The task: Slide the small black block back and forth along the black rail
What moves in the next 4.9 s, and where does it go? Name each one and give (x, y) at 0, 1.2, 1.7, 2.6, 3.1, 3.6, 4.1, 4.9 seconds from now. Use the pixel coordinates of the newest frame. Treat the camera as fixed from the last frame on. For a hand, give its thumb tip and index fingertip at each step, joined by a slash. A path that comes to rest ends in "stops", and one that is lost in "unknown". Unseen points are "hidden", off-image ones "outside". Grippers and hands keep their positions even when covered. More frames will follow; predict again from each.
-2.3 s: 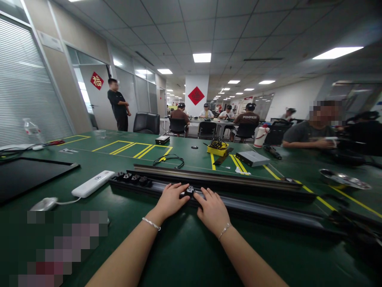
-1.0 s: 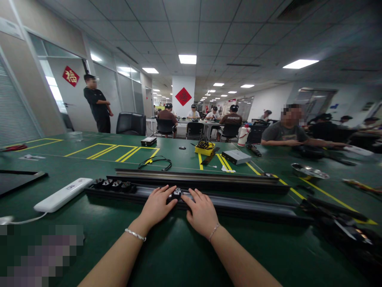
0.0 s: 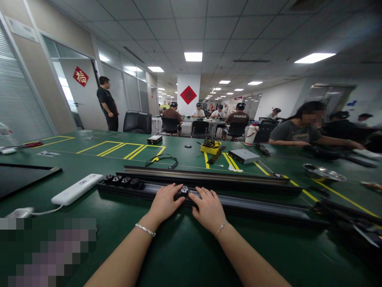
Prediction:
small black block with silver top: (184, 191) (185, 191) (184, 191) (189, 191) (188, 192) (189, 191) (192, 192) (192, 195)
left hand: (183, 198)/(182, 185) (184, 198)/(184, 187) (183, 199)/(183, 188) (185, 201)/(186, 188) (185, 200)/(185, 190) (185, 200)/(185, 193) (187, 203)/(188, 193) (186, 203)/(189, 193)

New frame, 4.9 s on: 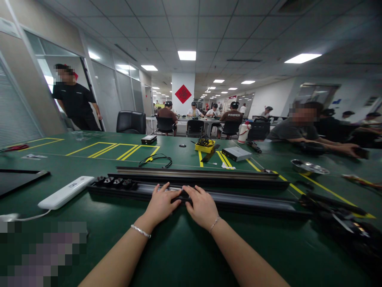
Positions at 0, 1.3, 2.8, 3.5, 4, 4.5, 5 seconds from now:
right hand: (188, 203)/(183, 186) (186, 193)/(186, 188) stops

